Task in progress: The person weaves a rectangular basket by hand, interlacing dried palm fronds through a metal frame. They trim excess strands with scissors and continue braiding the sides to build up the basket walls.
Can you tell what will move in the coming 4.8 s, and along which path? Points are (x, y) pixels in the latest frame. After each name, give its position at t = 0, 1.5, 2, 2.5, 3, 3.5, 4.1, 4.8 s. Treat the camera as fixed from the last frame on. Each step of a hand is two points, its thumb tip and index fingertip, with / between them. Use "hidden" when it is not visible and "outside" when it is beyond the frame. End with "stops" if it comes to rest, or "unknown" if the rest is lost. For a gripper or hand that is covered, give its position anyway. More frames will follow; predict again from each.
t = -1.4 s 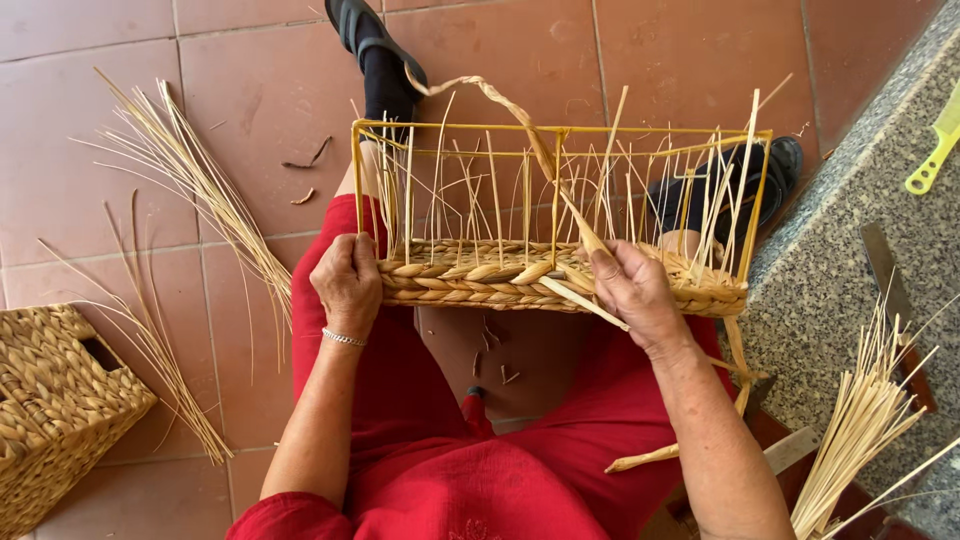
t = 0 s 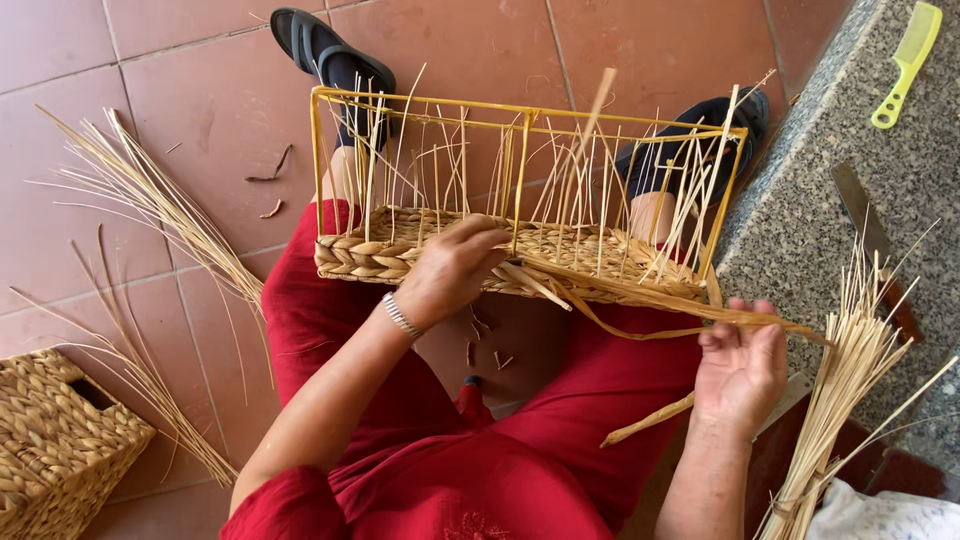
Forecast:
partly woven basket with yellow metal frame: (522, 210) (524, 209) (521, 211) (512, 223) (503, 237) (518, 222) (514, 219) (509, 217)
long dried palm weaving strand: (675, 305) (661, 295) (671, 294) (670, 311) (645, 324) (668, 303) (657, 303) (653, 300)
left hand: (501, 252)/(501, 240) (559, 310)/(547, 266) (526, 291)/(527, 287) (536, 256)/(535, 240) (527, 262)/(529, 243) (514, 285)/(516, 282) (535, 259)/(531, 254) (533, 260)/(538, 241)
right hand: (766, 324)/(747, 319) (568, 275)/(569, 268) (556, 262)/(568, 260) (592, 305)/(603, 297) (620, 446)/(615, 438) (567, 288)/(586, 286) (561, 284)/(571, 263) (722, 322)/(756, 309)

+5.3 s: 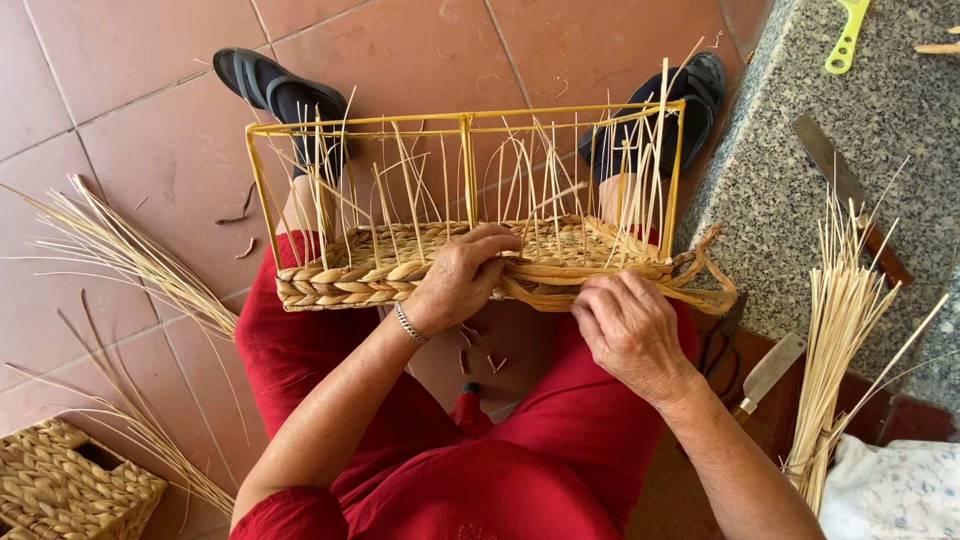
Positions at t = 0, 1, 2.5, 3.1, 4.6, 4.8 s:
long dried palm weaving strand: (630, 274) (634, 258) (642, 289) (688, 237) (674, 278) (673, 275)
left hand: (501, 258)/(520, 244) (524, 272)/(513, 246) (520, 294)/(539, 251) (538, 282)/(543, 259) (531, 253)/(521, 247) (529, 245)/(529, 234)
right hand: (572, 302)/(582, 301) (580, 276)/(593, 251) (593, 305)/(598, 293) (578, 259)/(578, 245) (554, 278)/(590, 289) (580, 279)/(607, 290)

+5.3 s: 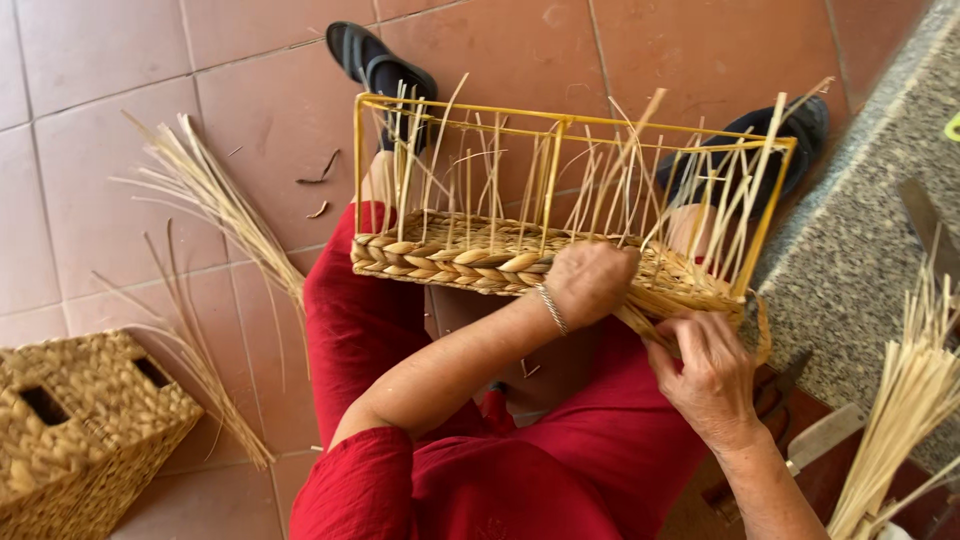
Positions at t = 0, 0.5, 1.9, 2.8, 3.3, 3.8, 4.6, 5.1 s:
partly woven basket with yellow metal frame: (552, 218) (546, 224) (532, 225) (539, 228) (532, 226) (531, 228) stops
long dried palm weaving strand: (727, 307) (809, 319) (732, 331) (800, 325) (836, 303) (820, 269) (743, 329) (724, 339)
left hand: (620, 271)/(619, 268) (611, 343)/(643, 300) (616, 280)/(613, 205) (628, 330)/(660, 288) (654, 317)/(640, 299) (623, 312)/(634, 309) (621, 276)/(634, 265) (657, 300)/(650, 296)
right hand: (645, 333)/(664, 328) (666, 315)/(663, 308) (703, 341)/(729, 350) (686, 319)/(693, 315) (714, 303)/(729, 327) (655, 297)/(696, 290) (686, 349)/(701, 336) (717, 369)/(724, 346)

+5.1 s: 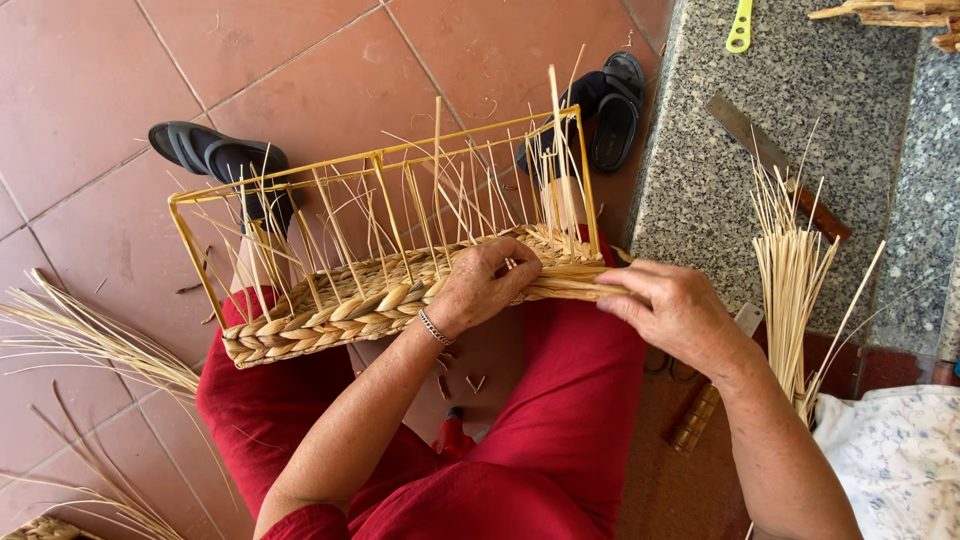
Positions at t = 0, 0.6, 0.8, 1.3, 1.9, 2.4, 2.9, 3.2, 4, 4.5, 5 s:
long dried palm weaving strand: (600, 280) (614, 263) (613, 255) (631, 276) (619, 278) (644, 288) (646, 272) (704, 229) (708, 240) (686, 216) (724, 209)
left hand: (534, 269)/(529, 267) (557, 295)/(531, 280) (523, 256)/(529, 244) (524, 277)/(516, 267) (527, 251)/(528, 237) (535, 302)/(548, 269) (543, 268)/(548, 254) (545, 284)/(545, 280) (534, 259)/(532, 211) (551, 284)/(564, 251) (591, 270)/(570, 265)
right hand: (604, 309)/(603, 287) (590, 262)/(595, 255) (590, 253)/(600, 248) (553, 268)/(577, 264) (593, 292)/(588, 284) (592, 294)/(604, 290) (594, 264)/(605, 255) (562, 257)/(594, 244) (605, 300)/(622, 275) (620, 259)/(618, 248) (612, 254)/(609, 256)

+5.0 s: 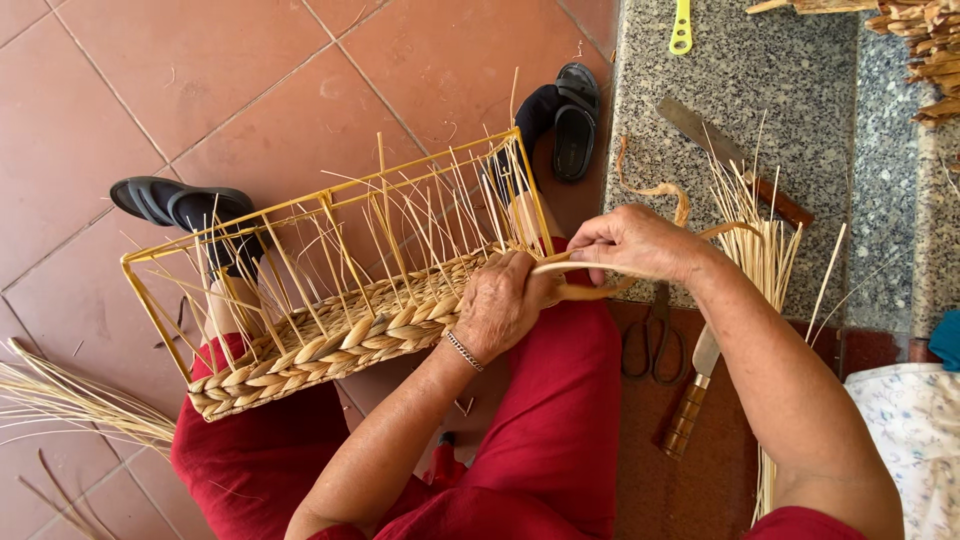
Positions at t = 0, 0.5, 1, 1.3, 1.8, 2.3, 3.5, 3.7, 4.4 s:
partly woven basket with yellow metal frame: (348, 278) (346, 277) (346, 278) (366, 271) (377, 248) (352, 230) (344, 211) (348, 201) (325, 224)
long dried palm weaving strand: (675, 202) (631, 209) (602, 216) (589, 204) (581, 204) (555, 221) hidden hidden (554, 270)
left hand: (555, 277)/(534, 274) (523, 304)/(526, 300) (524, 254)/(513, 232) (396, 310)/(396, 298) (221, 346)/(205, 342) (164, 277)/(103, 275) (433, 318)/(407, 259) (448, 313)/(431, 261) (490, 287)/(501, 256)
right hand: (574, 259)/(573, 261) (538, 267)/(562, 254) (561, 267)/(566, 263) (566, 257)/(572, 255) (573, 234)/(578, 235) (543, 264)/(548, 266) (522, 228)/(524, 229) (525, 224)/(527, 227) (573, 256)/(586, 249)

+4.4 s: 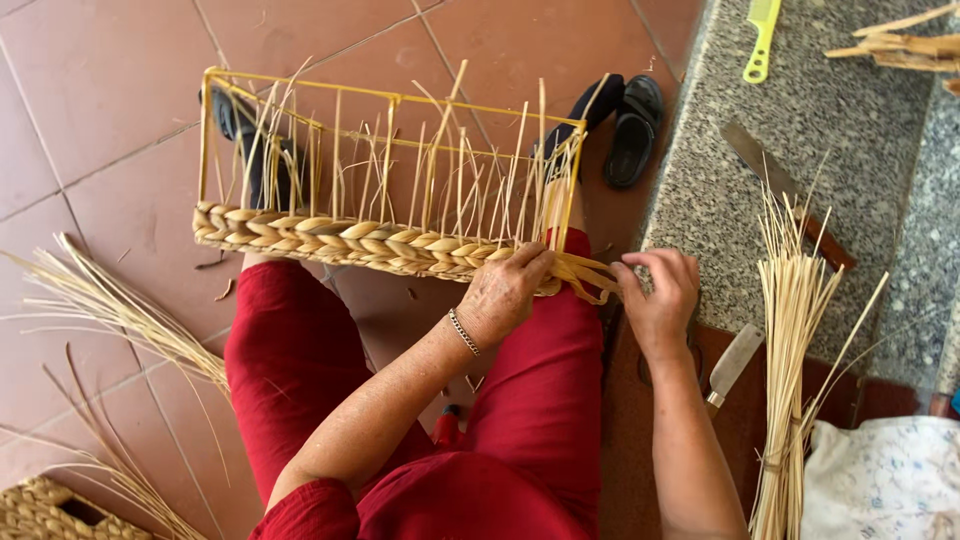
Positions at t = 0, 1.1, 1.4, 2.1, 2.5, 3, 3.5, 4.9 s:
long dried palm weaving strand: (597, 274) (532, 78) (555, 119) (634, 228) (689, 297) (690, 282) (691, 259) (660, 260)
left hand: (531, 279)/(548, 251) (540, 261)/(539, 252) (555, 247)/(547, 255) (554, 246)/(545, 252) (562, 244)/(551, 247) (574, 235)/(557, 241) (571, 233)/(559, 209) (586, 228)/(573, 241)
right hand: (617, 264)/(632, 259) (572, 213)/(570, 199) (553, 215)/(547, 201) (630, 241)/(611, 252) (700, 290)/(662, 294) (576, 195)/(571, 179) (570, 180)/(562, 177) (606, 149)/(596, 149)

